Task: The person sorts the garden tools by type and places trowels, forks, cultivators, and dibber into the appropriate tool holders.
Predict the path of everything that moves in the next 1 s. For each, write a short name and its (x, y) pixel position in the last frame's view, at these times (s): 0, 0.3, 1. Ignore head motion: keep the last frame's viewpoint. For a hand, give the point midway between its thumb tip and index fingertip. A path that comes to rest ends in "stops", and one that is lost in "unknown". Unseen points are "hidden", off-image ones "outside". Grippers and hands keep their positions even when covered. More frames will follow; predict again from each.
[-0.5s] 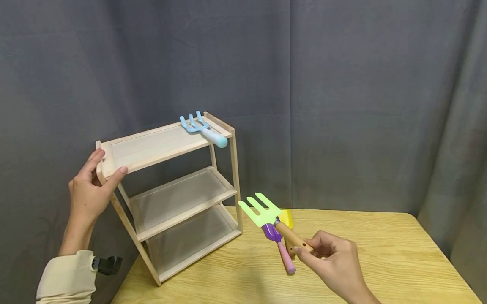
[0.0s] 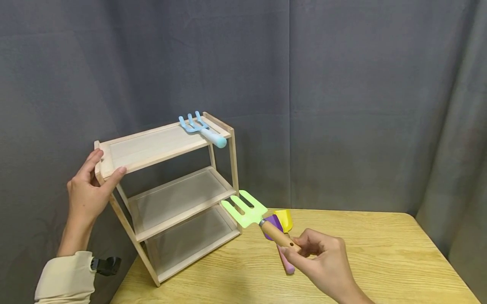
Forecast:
green garden fork with wooden handle: (261, 222) (252, 219) (230, 210)
right hand: (286, 244) (278, 242) (259, 235)

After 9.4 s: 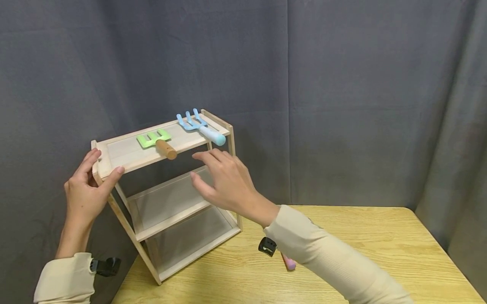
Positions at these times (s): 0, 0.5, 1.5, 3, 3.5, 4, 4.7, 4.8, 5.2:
right hand: (198, 165) (215, 170) (255, 186) (293, 208) (305, 211) (309, 220) (302, 234) (303, 234) (301, 238)

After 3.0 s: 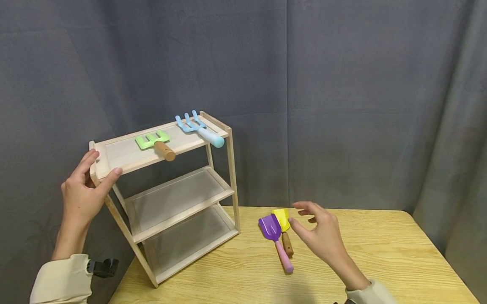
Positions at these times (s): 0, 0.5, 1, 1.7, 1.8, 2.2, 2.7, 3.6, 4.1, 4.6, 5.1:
right hand: (291, 210) (303, 213) (306, 222) (300, 236) (300, 236) (299, 240) (294, 246) (289, 252) (286, 257) stops

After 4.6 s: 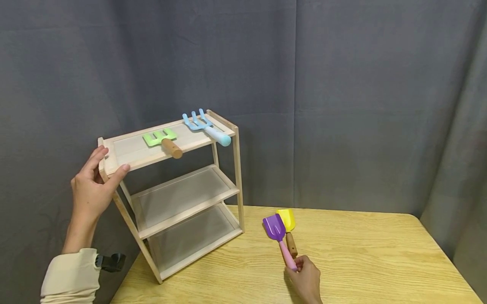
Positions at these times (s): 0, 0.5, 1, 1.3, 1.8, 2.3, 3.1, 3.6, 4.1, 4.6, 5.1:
purple trowel with pink handle: (281, 241) (281, 241) (280, 242) (278, 242) (278, 243) (281, 241) (281, 242) (279, 242) (277, 240) (273, 241) (266, 237)

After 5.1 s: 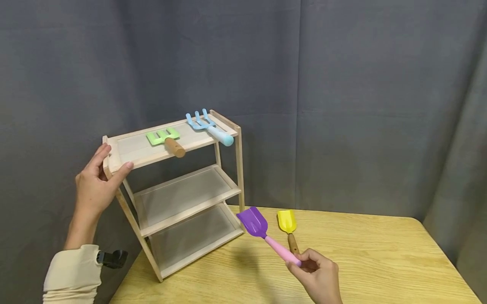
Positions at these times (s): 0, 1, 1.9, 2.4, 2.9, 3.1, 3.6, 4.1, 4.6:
purple trowel with pink handle: (266, 237) (256, 218) (248, 206) (245, 197) (237, 194) (233, 193) (230, 191) (228, 189) (225, 190)
right hand: (289, 256) (279, 239) (270, 228) (267, 219) (258, 213) (253, 212) (248, 208) (245, 205) (241, 203)

